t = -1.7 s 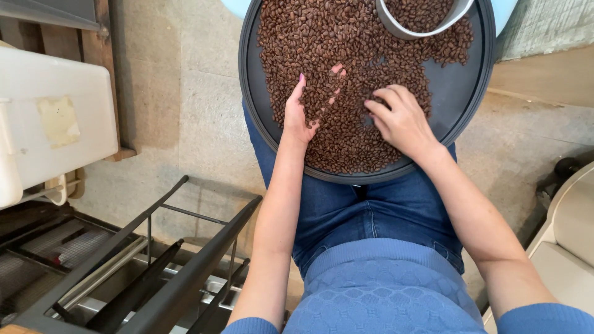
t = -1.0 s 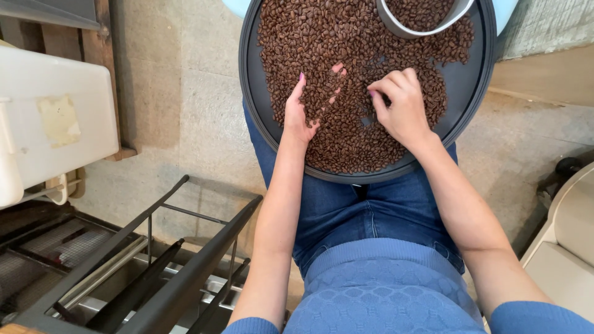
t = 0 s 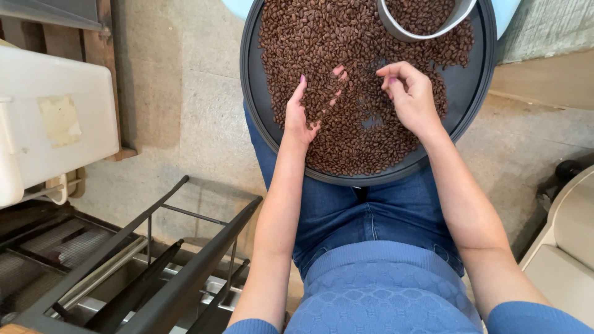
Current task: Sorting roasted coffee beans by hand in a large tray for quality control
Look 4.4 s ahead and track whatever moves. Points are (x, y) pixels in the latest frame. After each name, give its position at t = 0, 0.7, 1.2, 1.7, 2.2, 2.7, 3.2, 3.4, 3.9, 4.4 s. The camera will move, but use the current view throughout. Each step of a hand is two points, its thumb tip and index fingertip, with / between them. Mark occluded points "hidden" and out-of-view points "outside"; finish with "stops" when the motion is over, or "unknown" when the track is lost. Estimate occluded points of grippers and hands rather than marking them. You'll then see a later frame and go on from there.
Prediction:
left hand: (304, 77)/(331, 72) (304, 72)/(328, 71) (302, 75)/(336, 69) (301, 78)/(321, 75) (303, 73)/(319, 77) (303, 76)/(322, 76) (296, 83)/(319, 84) (298, 81)/(320, 81) stops
right hand: (391, 80)/(378, 75) (372, 96)/(368, 100) (391, 64)/(387, 62) unknown

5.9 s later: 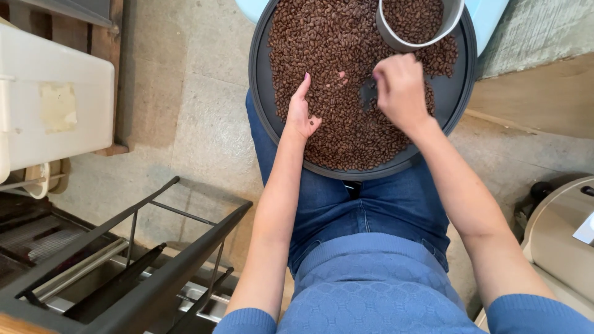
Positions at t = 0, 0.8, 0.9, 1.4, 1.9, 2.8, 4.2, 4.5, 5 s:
left hand: (306, 75)/(328, 77) (306, 72)/(331, 68) (306, 72)/(332, 63) (307, 72)/(332, 66) (306, 72)/(330, 70) (304, 77)/(325, 73) (307, 75)/(327, 72) stops
right hand: (382, 70)/(376, 73) (347, 91)/(339, 86) (341, 96)/(335, 91) (332, 102)/(329, 96) (356, 83)/(351, 81) (327, 101)/(322, 100) (330, 100)/(322, 98) (323, 103)/(316, 100) (353, 72)/(352, 74)

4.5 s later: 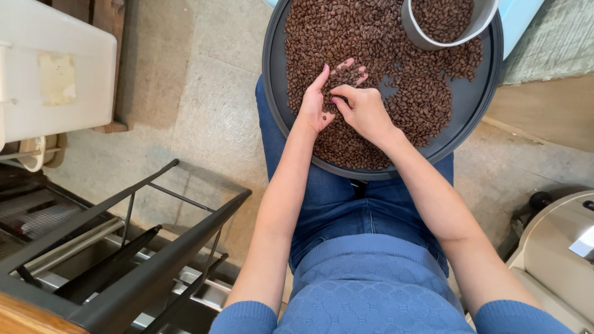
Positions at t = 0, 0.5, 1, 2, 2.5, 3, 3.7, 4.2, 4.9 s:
handful of roasted coffee beans: (339, 83) (342, 89) (342, 88) (337, 91) (343, 90) stops
left hand: (324, 61)/(348, 61) (324, 67)/(349, 64) (326, 63)/(355, 58) (327, 72)/(344, 76) (330, 65)/(351, 68) (330, 65)/(359, 65) stops
right hand: (340, 97)/(333, 93) (375, 66)/(374, 68) (418, 3)/outside (348, 92)/(343, 70) (372, 105)/(370, 91) (389, 96)/(379, 91) (362, 92)/(359, 91) (383, 85)/(376, 79) (393, 101)/(380, 96)

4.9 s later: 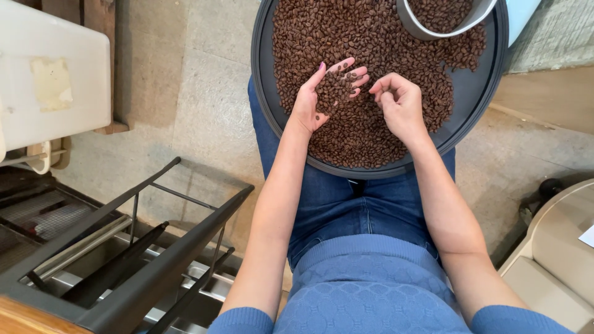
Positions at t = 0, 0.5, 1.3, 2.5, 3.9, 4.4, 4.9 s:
right hand: (387, 97)/(373, 94) (355, 103)/(351, 94) (384, 94)/(371, 91) (335, 111)/(326, 100) (349, 88)/(347, 91) (381, 81)/(366, 83) (384, 67)/(375, 62)

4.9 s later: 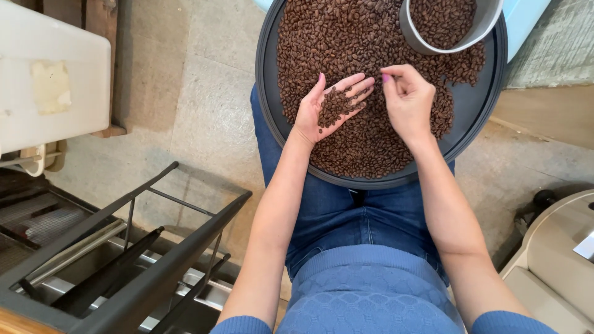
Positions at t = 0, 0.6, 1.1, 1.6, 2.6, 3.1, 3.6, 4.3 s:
handful of roasted coffee beans: (335, 106) (335, 105) (332, 107) (333, 110) (330, 108) (316, 102) stops
left hand: (319, 70)/(364, 72) (318, 70)/(363, 71) (318, 70)/(362, 71) (319, 71)/(363, 71) (317, 70)/(358, 67) (295, 69)/(328, 54) stops
right hand: (387, 78)/(379, 73) (384, 88)/(375, 84) (359, 103)/(350, 88) (356, 115)/(345, 100) (370, 115)/(366, 104) (404, 99)/(399, 94) (397, 101)/(393, 96) (382, 99)/(381, 87)

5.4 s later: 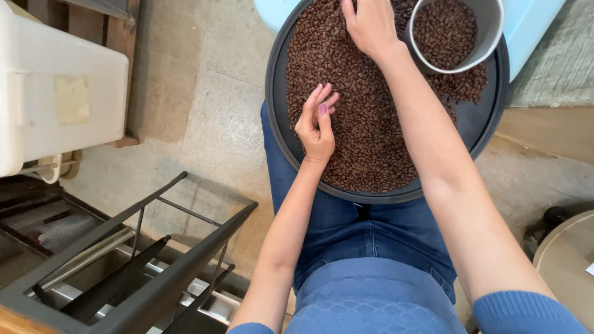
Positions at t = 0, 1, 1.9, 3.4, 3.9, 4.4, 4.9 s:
left hand: (325, 107)/(321, 87) (328, 91)/(336, 83) (330, 88)/(347, 77) stops
right hand: outside (351, 102)/(349, 82) (360, 32)/(358, 30) unknown

